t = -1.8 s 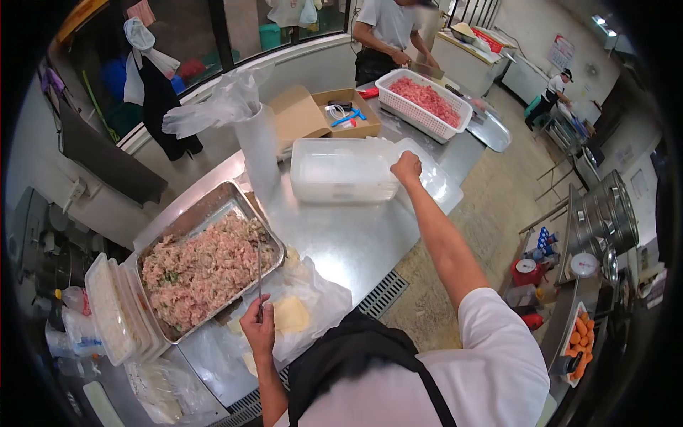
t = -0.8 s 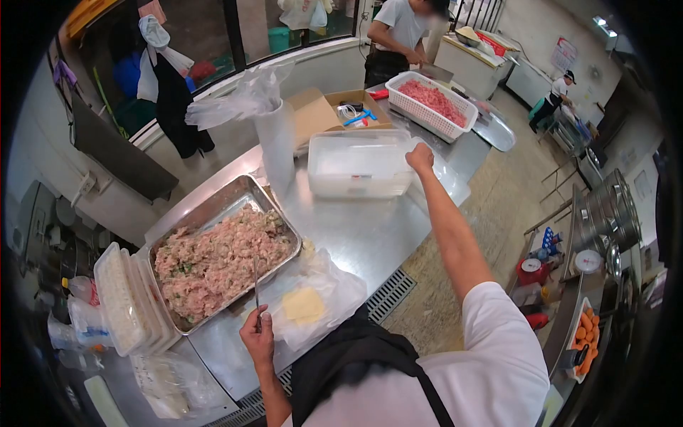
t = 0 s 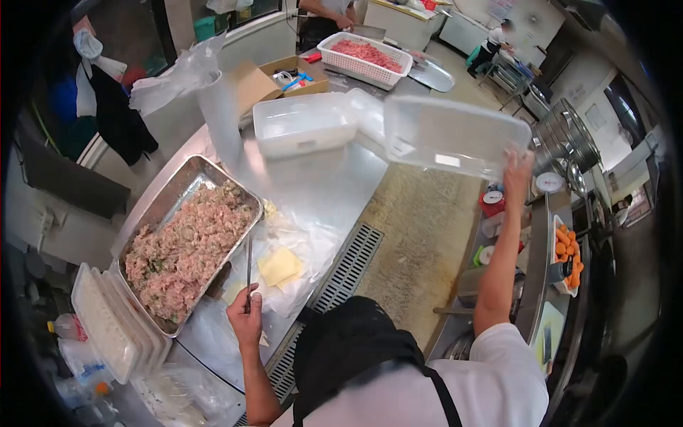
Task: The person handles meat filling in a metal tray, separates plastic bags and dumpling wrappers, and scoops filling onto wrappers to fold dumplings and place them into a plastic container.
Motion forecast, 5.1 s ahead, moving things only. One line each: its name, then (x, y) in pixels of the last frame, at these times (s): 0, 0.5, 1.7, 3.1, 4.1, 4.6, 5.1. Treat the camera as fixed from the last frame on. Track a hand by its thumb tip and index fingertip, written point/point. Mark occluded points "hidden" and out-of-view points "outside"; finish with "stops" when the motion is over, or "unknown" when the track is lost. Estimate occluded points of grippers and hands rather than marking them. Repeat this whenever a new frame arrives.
flat metal filling spatula: (250, 269) (321, 320) (295, 306) (264, 274) (237, 261) (243, 251) (237, 243)
clear rectangular plastic container: (454, 137) (493, 258) (478, 239) (339, 185) stops
left hand: (256, 293)/(256, 286) (328, 348)/(323, 340) (302, 334)/(297, 326) (286, 287)/(283, 284) (251, 276)/(250, 272) (255, 268)/(254, 262) (248, 260)/(248, 255)
right hand: (511, 151)/(518, 149) (534, 277)/(532, 280) (535, 249)/(552, 245) (366, 232)/(363, 234) (372, 215)/(369, 221) stops

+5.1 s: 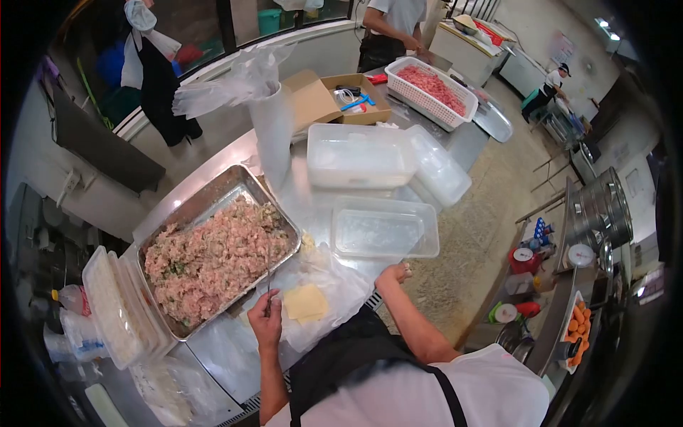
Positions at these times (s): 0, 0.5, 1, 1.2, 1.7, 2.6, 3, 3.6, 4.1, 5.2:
flat metal filling spatula: (268, 278) (283, 278) (262, 286) (248, 303) (229, 325) (232, 310) (231, 311) (202, 264) (171, 65) (193, 348)
left hand: (276, 298)/(277, 291) (287, 305)/(284, 296) (269, 308)/(266, 300) (262, 319)/(257, 312) (247, 338)/(244, 332) (251, 323)/(248, 318) (252, 326)/(249, 320) (219, 284)/(219, 280) (187, 91)/(181, 116) (216, 361)/(215, 375)
right hand: (409, 265)/(407, 271) (402, 260)/(390, 260) (379, 234)/(394, 224) (336, 192)/(349, 175) (299, 137)/(304, 121) (283, 53)/(276, 33) (287, 39)/(285, 35) (303, 48)/(302, 28) (259, 51)/(251, 40) (262, 334)/(257, 333)

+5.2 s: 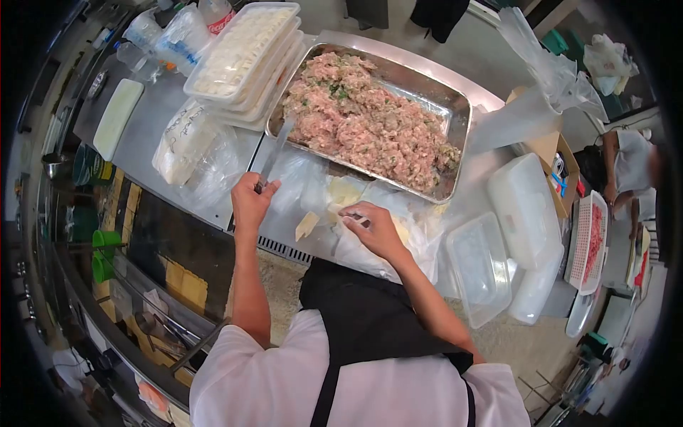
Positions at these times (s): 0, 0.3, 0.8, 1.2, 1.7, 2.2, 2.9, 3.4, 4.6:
flat metal filling spatula: (275, 153) (265, 154) (269, 149) (288, 164) (285, 157) (287, 125) (287, 126) (285, 143) (310, 153)
thin clear plastic liner sheet: (299, 184) (299, 184) (299, 184) (310, 188) (310, 185) (312, 185) (317, 190) (330, 192) (495, 274)
left hand: (277, 183)/(260, 190) (273, 182)/(260, 181) (272, 173)/(267, 175) (298, 192)/(285, 188) (294, 185)/(282, 184) (309, 152)/(293, 159) (303, 162)/(294, 154) (297, 174)/(289, 172) (316, 176)/(306, 170)
right hand: (348, 219)/(344, 212) (308, 211)/(307, 204) (328, 201)/(332, 190) (322, 192)/(324, 197) (334, 172)/(330, 184) (328, 178)/(326, 188) (329, 192)/(327, 194) (342, 202)/(340, 206) (541, 337)/(523, 334)

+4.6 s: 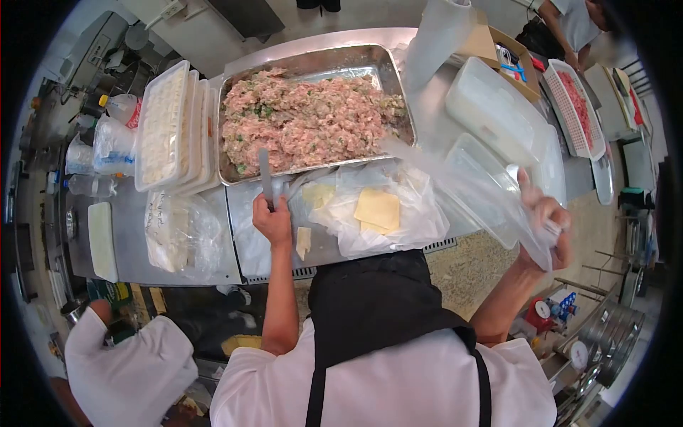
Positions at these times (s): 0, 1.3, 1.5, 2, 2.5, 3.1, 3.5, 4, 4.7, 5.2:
flat metal filling spatula: (267, 179) (219, 177) (217, 175) (213, 171) (220, 175) (212, 171) (213, 170) (220, 176) (388, 200) (473, 258)
thin clear plastic liner sheet: (475, 197) (286, 237) (283, 240) (283, 244) (282, 243) (275, 233) (274, 232) (287, 235) (413, 244) (468, 302)
left hand: (283, 196)/(272, 196) (252, 175)/(242, 188) (252, 175)/(240, 188) (252, 176)/(239, 190) (253, 179)/(240, 191) (250, 178)/(237, 191) (250, 179)/(238, 191) (246, 186)/(237, 201) (400, 248)/(380, 244) (458, 298)/(446, 291)
right hand: (568, 233)/(548, 239) (272, 179)/(282, 184) (273, 178)/(281, 182) (272, 181)/(275, 179) (280, 190)/(283, 189) (275, 175)/(272, 177) (259, 178)/(252, 180) (288, 198)/(286, 204) (433, 221)/(436, 198) (476, 298)/(488, 279)

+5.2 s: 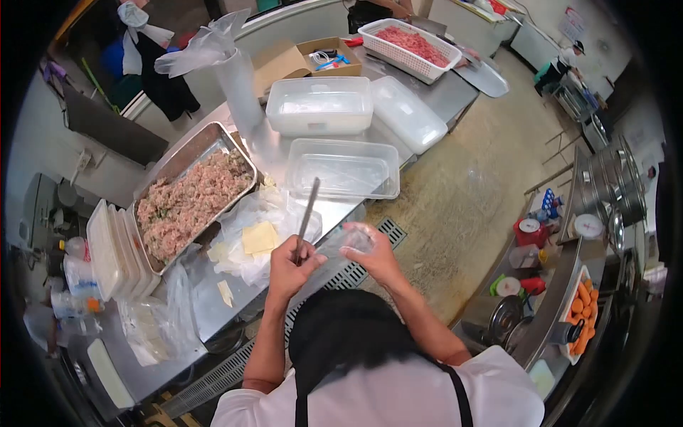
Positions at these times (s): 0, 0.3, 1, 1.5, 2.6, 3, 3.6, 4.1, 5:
flat metal filling spatula: (306, 219) (336, 260) (310, 254) (262, 210) (291, 180) (257, 136) (262, 128) (284, 132) (279, 141)
thin clear plastic liner sheet: (333, 256) (370, 269) (331, 253) (307, 209) (333, 171) (323, 159) (325, 156) (340, 161) (331, 160)
left hand: (324, 259)/(303, 258) (340, 299)/(324, 293) (306, 284)/(294, 275) (267, 245)/(258, 242) (272, 206)/(270, 200) (263, 160)/(258, 163) (272, 148)/(266, 148) (301, 160)/(292, 144) (288, 161)/(285, 163)
right hand: (345, 250)/(346, 227) (406, 239)/(403, 236) (392, 244)/(396, 212) (302, 251)/(302, 240) (407, 140)/(412, 136) (391, 148)/(391, 144) (398, 142)/(395, 145) (411, 149)/(404, 146) (354, 157)/(351, 150)

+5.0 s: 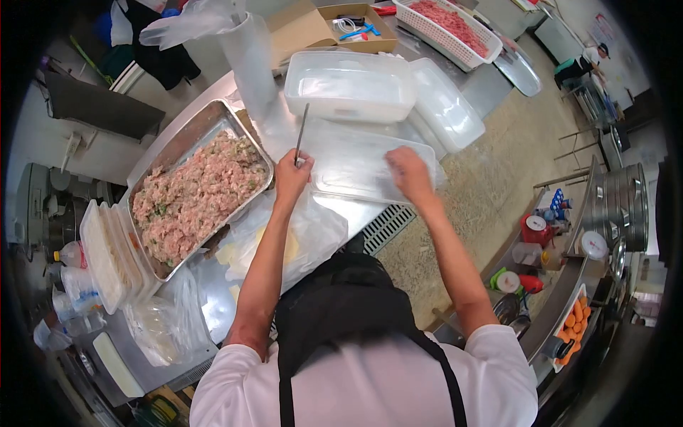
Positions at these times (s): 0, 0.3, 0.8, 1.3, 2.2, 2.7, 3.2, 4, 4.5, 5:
flat metal filling spatula: (301, 133) (295, 140) (308, 188) (314, 175) (302, 188) (292, 192) (320, 183) (300, 178) (195, 248) (183, 255)
clear rectangular plastic container: (374, 169) (374, 169) (374, 169) (374, 169) (374, 169) (374, 169) (371, 168) (374, 175) (356, 173) (356, 173)
left hand: (312, 159)/(308, 161) (307, 163)/(293, 159) (293, 199)/(308, 186) (300, 192)/(307, 182) (281, 215)/(293, 197) (272, 220)/(281, 201) (302, 208)/(312, 191) (277, 205)/(289, 186) (204, 275)/(194, 257) (180, 282)/(181, 273)
right hand: (393, 164)/(391, 155) (381, 183)/(377, 165) (384, 196)/(372, 161) (358, 188)/(345, 160) (330, 180)/(325, 162) (324, 183)/(324, 153) (402, 166)/(395, 160) (367, 175)/(354, 160) (267, 257)/(261, 252) (260, 254)/(261, 248)

